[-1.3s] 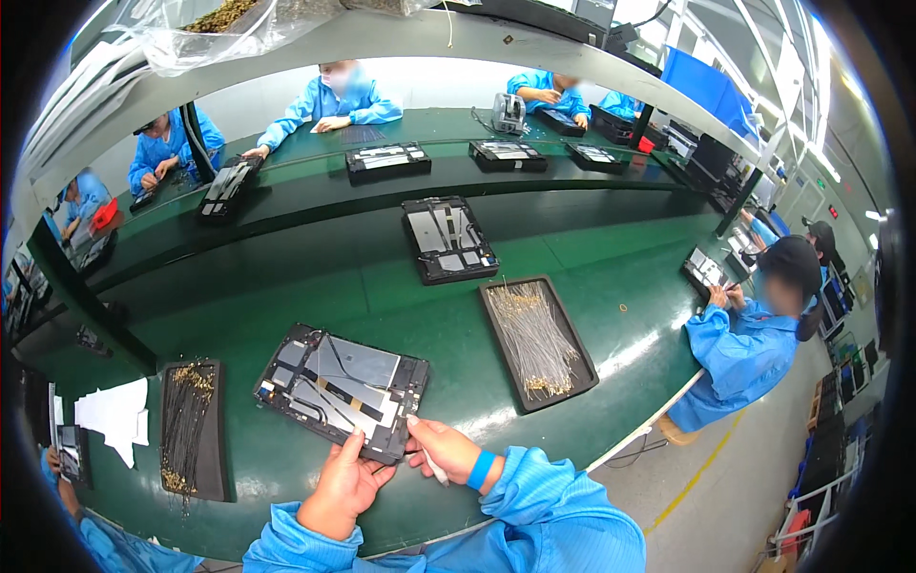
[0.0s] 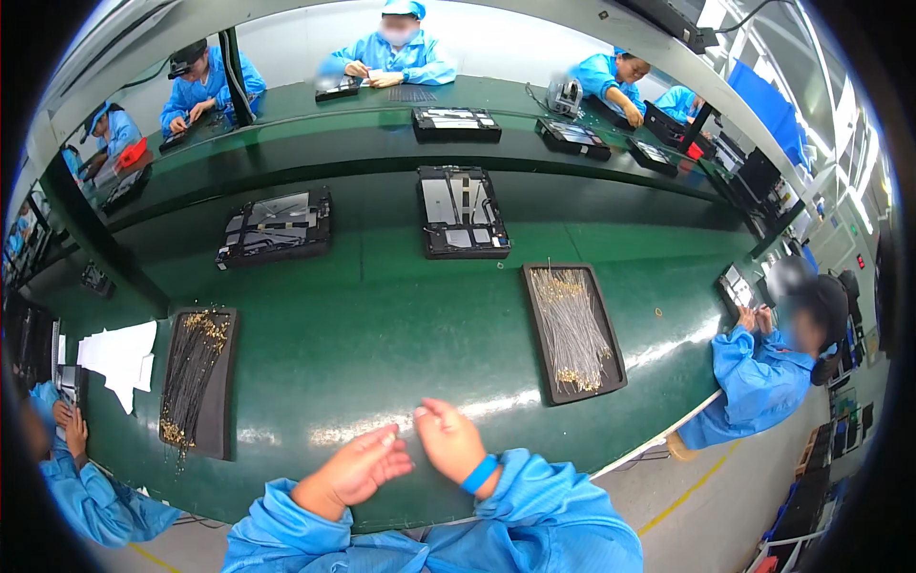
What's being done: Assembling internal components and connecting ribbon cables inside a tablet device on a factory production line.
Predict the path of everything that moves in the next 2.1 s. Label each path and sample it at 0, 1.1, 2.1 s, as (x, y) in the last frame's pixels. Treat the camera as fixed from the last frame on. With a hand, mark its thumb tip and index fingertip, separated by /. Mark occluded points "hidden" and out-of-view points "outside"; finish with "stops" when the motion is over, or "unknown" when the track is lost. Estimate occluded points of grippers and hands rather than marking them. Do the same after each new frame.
open tablet in black holder: (462, 212) (462, 212) (387, 199)
small white stick tool: (421, 413) hidden (430, 273)
left hand: (381, 431)/(393, 422) (397, 435)/(418, 435) (356, 415)/(337, 408)
right hand: (423, 415)/(426, 406) (405, 420)/(407, 408) (454, 227)/(443, 244)

